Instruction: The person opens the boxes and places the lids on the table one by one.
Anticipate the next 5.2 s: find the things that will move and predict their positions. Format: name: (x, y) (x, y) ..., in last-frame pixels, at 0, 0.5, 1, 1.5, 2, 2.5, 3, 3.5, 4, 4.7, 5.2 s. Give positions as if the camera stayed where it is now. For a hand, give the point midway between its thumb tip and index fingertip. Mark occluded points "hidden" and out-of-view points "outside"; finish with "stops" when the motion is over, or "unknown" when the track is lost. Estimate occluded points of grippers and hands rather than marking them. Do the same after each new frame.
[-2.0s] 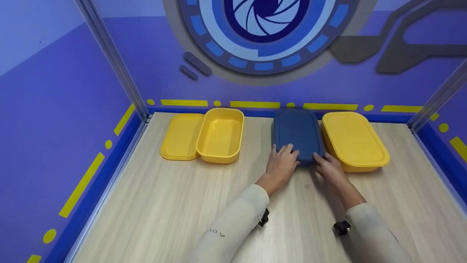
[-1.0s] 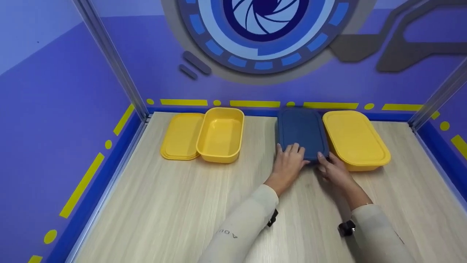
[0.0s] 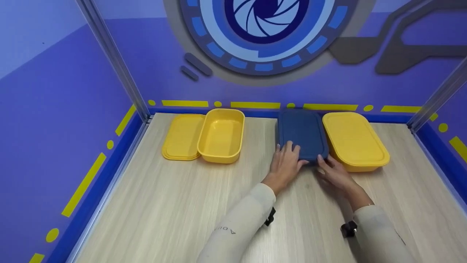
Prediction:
dark blue lid: (303, 134) (303, 135) (303, 135) (302, 135) (302, 135) (302, 135) (302, 134) (302, 133) (303, 132) (302, 128) (301, 125)

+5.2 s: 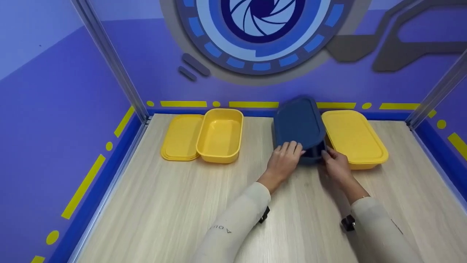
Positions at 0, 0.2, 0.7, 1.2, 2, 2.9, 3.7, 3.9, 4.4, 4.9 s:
dark blue lid: (299, 123) (297, 121) (290, 117) (285, 115) (278, 120) (270, 121) (265, 125) (264, 126) (262, 127) (261, 131)
left hand: (303, 151) (302, 147) (295, 139) (295, 139) (285, 143) (273, 140) (265, 141) (265, 142) (266, 146) (264, 149)

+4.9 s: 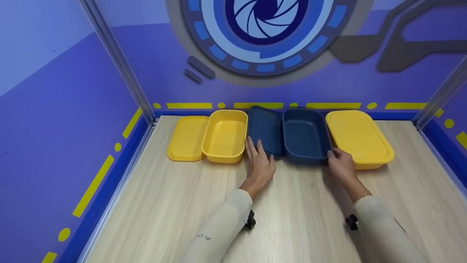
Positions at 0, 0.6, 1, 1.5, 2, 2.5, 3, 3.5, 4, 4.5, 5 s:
left hand: (268, 149) (267, 153) (269, 156) (270, 156) (272, 158) (272, 160) (271, 160) (273, 163) (268, 163) (264, 166) (259, 172)
right hand: (332, 152) (332, 151) (332, 152) (339, 152) (340, 152) (336, 152) (332, 156) (332, 153) (332, 154) (340, 156) (356, 158)

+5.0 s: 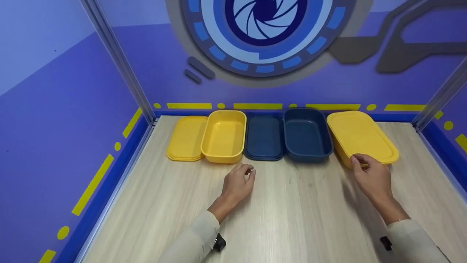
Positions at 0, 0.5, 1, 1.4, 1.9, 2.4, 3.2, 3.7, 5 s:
left hand: (257, 172) (257, 171) (253, 171) (253, 173) (267, 180) (327, 178) (351, 179) stops
right hand: (354, 159) (362, 158) (364, 158) (363, 161) (359, 164) stops

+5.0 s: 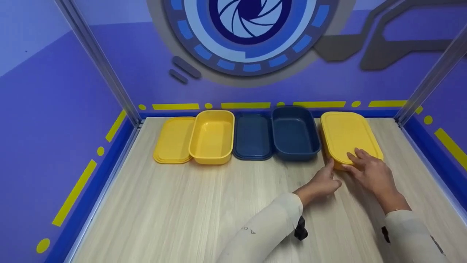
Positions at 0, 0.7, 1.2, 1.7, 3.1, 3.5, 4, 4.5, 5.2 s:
yellow lid: (351, 137) (351, 137) (351, 135) (352, 134) (353, 136) (352, 136) (353, 135) (357, 127) (368, 119)
left hand: (339, 173) (338, 173) (338, 172) (335, 162) stops
right hand: (348, 163) (348, 161) (349, 160) (350, 159) (351, 163) (348, 165) (349, 162) (361, 152) (380, 142)

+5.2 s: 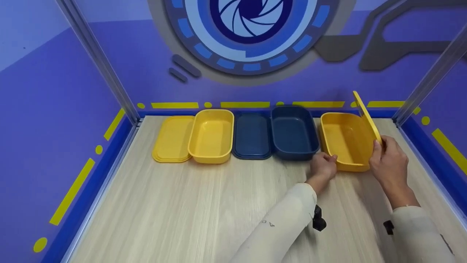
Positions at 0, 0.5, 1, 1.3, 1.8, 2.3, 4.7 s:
yellow lid: (367, 119) (374, 127) (379, 130) (379, 130) (384, 135) (395, 138) (391, 146)
right hand: (378, 142) (384, 143) (393, 145) (395, 147) (410, 143) (426, 151) (406, 170)

